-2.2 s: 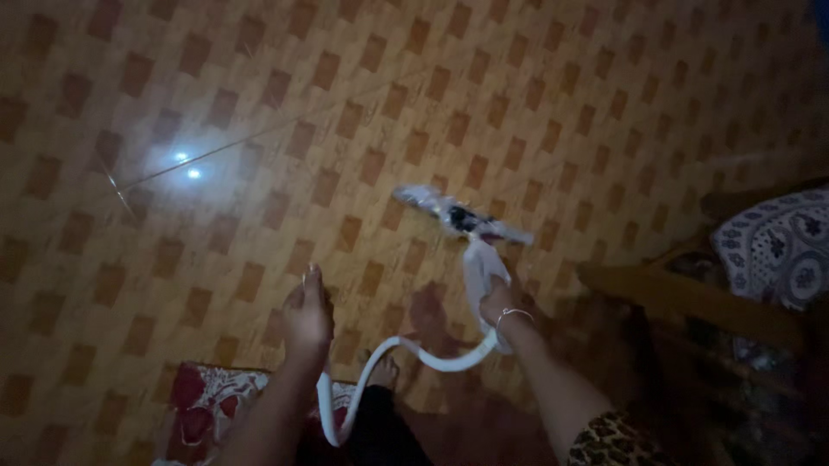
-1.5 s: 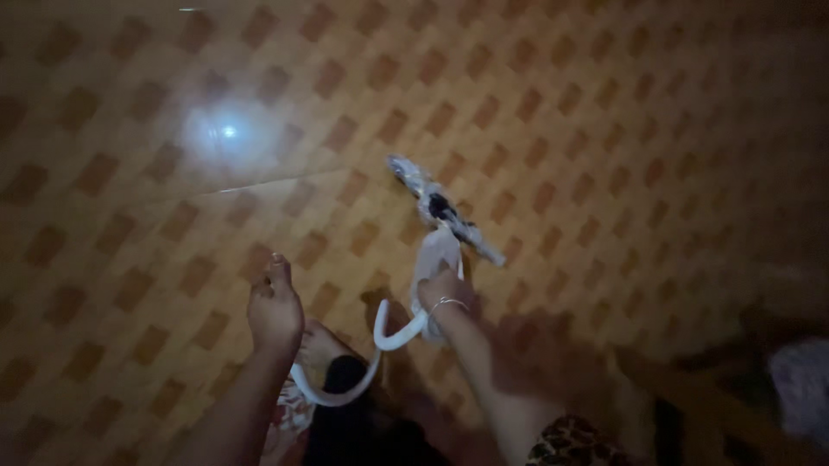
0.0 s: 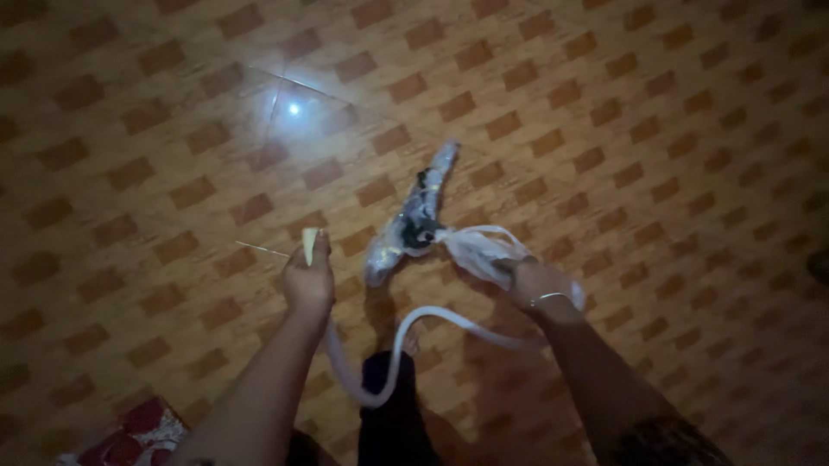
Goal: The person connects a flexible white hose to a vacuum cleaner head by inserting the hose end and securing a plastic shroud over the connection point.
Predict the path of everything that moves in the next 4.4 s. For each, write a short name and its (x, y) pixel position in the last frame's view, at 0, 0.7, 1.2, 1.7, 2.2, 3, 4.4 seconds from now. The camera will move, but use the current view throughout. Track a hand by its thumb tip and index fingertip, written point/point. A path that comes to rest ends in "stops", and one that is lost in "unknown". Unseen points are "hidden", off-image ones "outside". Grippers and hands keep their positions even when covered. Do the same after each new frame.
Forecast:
plastic-wrapped vacuum cleaner head: (431, 234) (391, 184) (327, 135) (258, 154) (299, 139) (508, 178) (369, 132)
flexible white hose: (398, 342) (378, 347) (355, 314) (342, 338) (315, 326) (387, 148) (290, 155)
left hand: (320, 233)/(328, 254) (268, 208)/(286, 245) (226, 205)/(248, 244) (185, 215)/(214, 255) (184, 204)/(206, 242) (396, 182)/(381, 176) (409, 273)/(399, 258)
right hand: (501, 282)/(494, 262) (438, 262)/(432, 239) (384, 207)/(374, 185) (340, 217)/(320, 197) (366, 207)/(357, 185) (502, 209)/(509, 197) (397, 214)/(398, 187)

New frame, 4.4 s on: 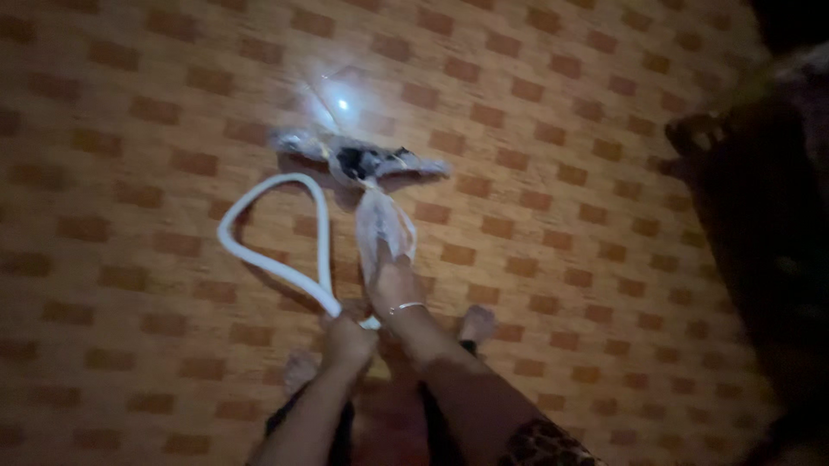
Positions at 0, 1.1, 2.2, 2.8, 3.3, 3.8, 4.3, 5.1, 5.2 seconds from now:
plastic-wrapped vacuum cleaner head: (365, 177) (536, 205) (350, 181) (270, 240) (331, 195) (427, 176) (357, 193) (114, 177) (116, 181)
flexible white hose: (275, 180) (489, 139) (292, 208) (262, 271) (263, 257) (347, 189) (304, 228) (130, 233) (138, 236)
left hand: (376, 329)/(368, 309) (478, 280)/(465, 276) (402, 327)/(367, 321) (365, 328)/(341, 329) (358, 288)/(340, 296) (357, 287)/(359, 262) (317, 291)/(301, 277) (177, 279)/(159, 270) (178, 263)/(158, 258)
right hand: (376, 270)/(383, 238) (500, 263)/(515, 243) (386, 285)/(380, 242) (349, 279)/(332, 259) (394, 247)/(394, 219) (472, 249)/(466, 217) (437, 268)/(416, 236) (212, 195)/(204, 192) (215, 186)/(201, 183)

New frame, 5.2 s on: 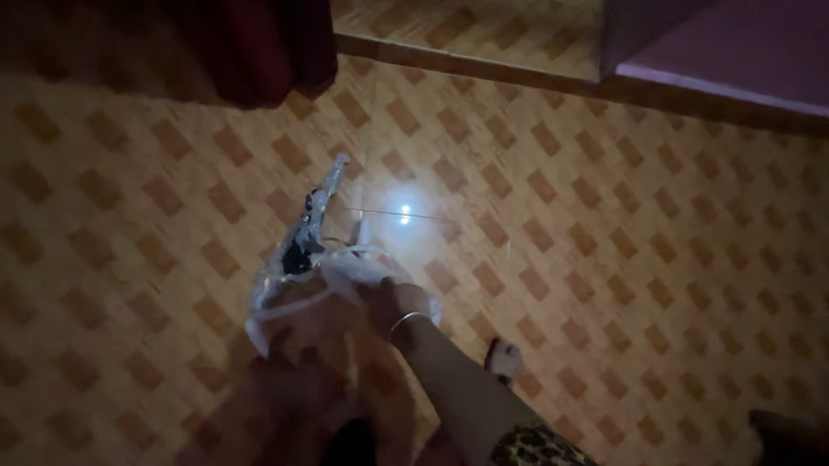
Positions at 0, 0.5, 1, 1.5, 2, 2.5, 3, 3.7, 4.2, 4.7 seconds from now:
plastic-wrapped vacuum cleaner head: (308, 258) (413, 232) (481, 237) (387, 190) (295, 99) (370, 80) (459, 107) (556, 117) (589, 125) (534, 79)
flexible white hose: (291, 306) (373, 271) (410, 240) (394, 226) (367, 166) (411, 139) (388, 97) (512, 145) (524, 167) (543, 170)
left hand: (307, 346)/(293, 331) (445, 266)/(415, 256) (471, 261)/(440, 245) (399, 228)/(372, 217) (346, 134)/(317, 134) (389, 108)/(353, 102) (463, 131)/(429, 116) (509, 144)/(488, 118) (516, 148)/(491, 127) (515, 139)/(507, 126)
right hand: (375, 300)/(362, 287) (484, 282)/(472, 267) (542, 306)/(533, 285) (454, 241)/(454, 237) (363, 139)/(352, 119) (443, 103)/(443, 102) (518, 144)/(508, 135) (588, 165)/(582, 161) (583, 175)/(588, 170) (560, 139)/(557, 126)

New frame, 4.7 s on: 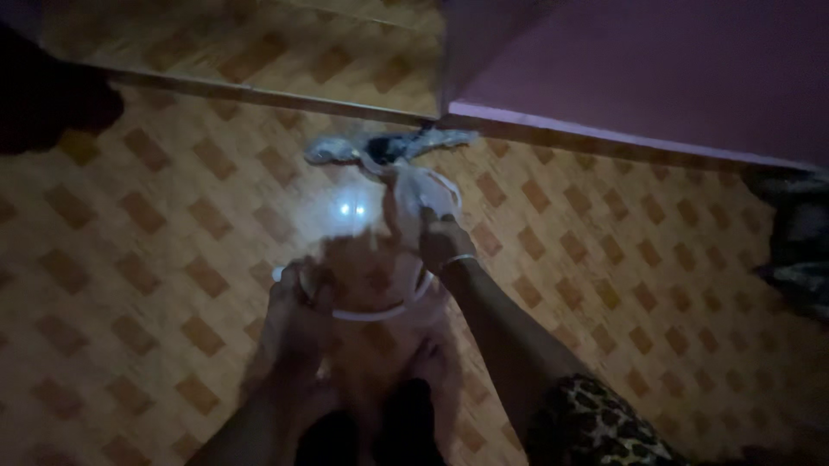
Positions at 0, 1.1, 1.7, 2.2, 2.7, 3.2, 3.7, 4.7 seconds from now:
plastic-wrapped vacuum cleaner head: (391, 159) (432, 249) (475, 316) (493, 355) (513, 351) (522, 342) (502, 322) (578, 462)
flexible white hose: (368, 316) (374, 313) (390, 403) outside outside (420, 465) (419, 445) (453, 289)
left hand: (328, 280)/(319, 263) (313, 312)/(280, 286) (374, 361)/(355, 318) (437, 379)/(415, 345) (457, 385)/(432, 349) (455, 375)/(434, 335) (451, 377)/(442, 330) (456, 386)/(456, 341)
right hand: (429, 231)/(428, 210) (484, 333)/(477, 297) (518, 415)/(518, 379) outside/(512, 433) (508, 450)/(515, 418) (509, 443)/(515, 409) (508, 422)/(510, 389) outside/(524, 460)

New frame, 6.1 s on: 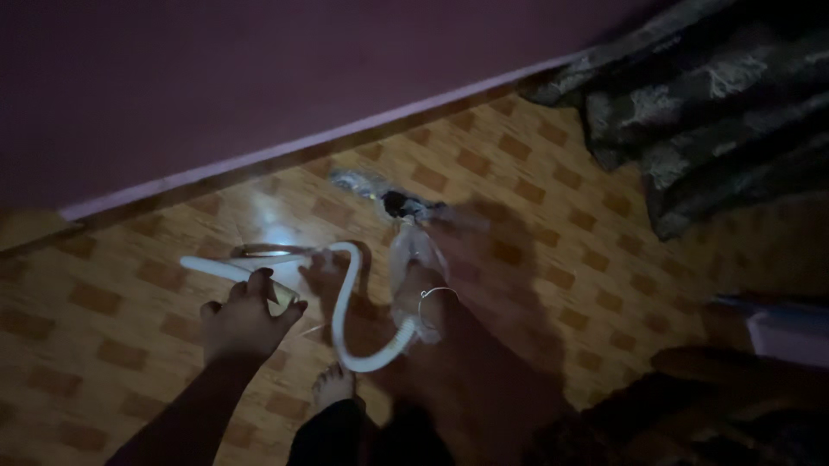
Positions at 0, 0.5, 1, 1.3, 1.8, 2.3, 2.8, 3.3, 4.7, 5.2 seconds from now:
plastic-wrapped vacuum cleaner head: (403, 214) (381, 218) (475, 237) (443, 207) (312, 147) (291, 145) (346, 139) (443, 156) (223, 162) (268, 169)
flexible white hose: (332, 247) (315, 268) (327, 283) (281, 233) (215, 140) (212, 184) (278, 186) (305, 187) (170, 290) (252, 235)
left hand: (302, 309)/(265, 277) (326, 310)/(290, 283) (314, 330)/(284, 288) (283, 295)/(258, 256) (232, 226)/(189, 213) (242, 226)/(202, 227) (280, 216)/(247, 201) (291, 231)/(265, 196) (178, 336)/(133, 359) (232, 228)/(195, 240)
right hand: (403, 289)/(405, 275) (437, 289)/(434, 266) (474, 307)/(474, 298) (420, 235)/(423, 227) (325, 211)/(328, 195) (360, 193)/(344, 178) (414, 193)/(399, 173) (458, 213)/(458, 202) (300, 223)/(287, 190) (358, 191)/(340, 186)

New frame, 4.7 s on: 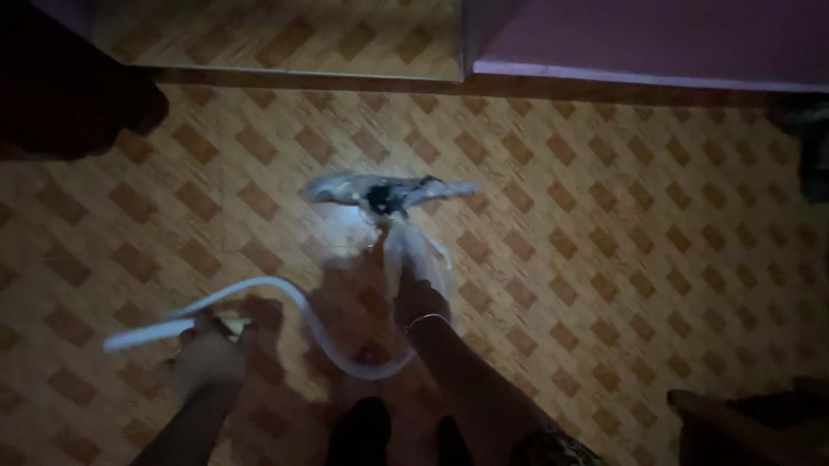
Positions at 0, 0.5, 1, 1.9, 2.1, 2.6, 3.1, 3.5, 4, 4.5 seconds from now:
plastic-wrapped vacuum cleaner head: (387, 208) (414, 238) (491, 272) (494, 281) (443, 255) (337, 293) (419, 328) (504, 375) (557, 371) (574, 300)
flexible white hose: (276, 282) (368, 301) (402, 337) (411, 336) (383, 340) (341, 364) (451, 405) (473, 414) (493, 409) (459, 361)
left hand: (254, 327)/(211, 316) (361, 290)/(326, 270) (391, 308)/(375, 277) (371, 316)/(359, 279) (335, 306)/(323, 285) (305, 309)/(301, 304) (395, 361)/(387, 374) (460, 415)/(443, 423) (481, 424)/(459, 405) (428, 331)/(427, 311)
right hand: (402, 299)/(413, 263) (466, 313)/(454, 292) (513, 362)/(510, 335) (474, 358)/(479, 348) (432, 336)/(441, 323) (381, 378)/(378, 349) (460, 406)/(464, 380) outside/(531, 447) (533, 464)/(545, 449) (498, 361)/(531, 352)

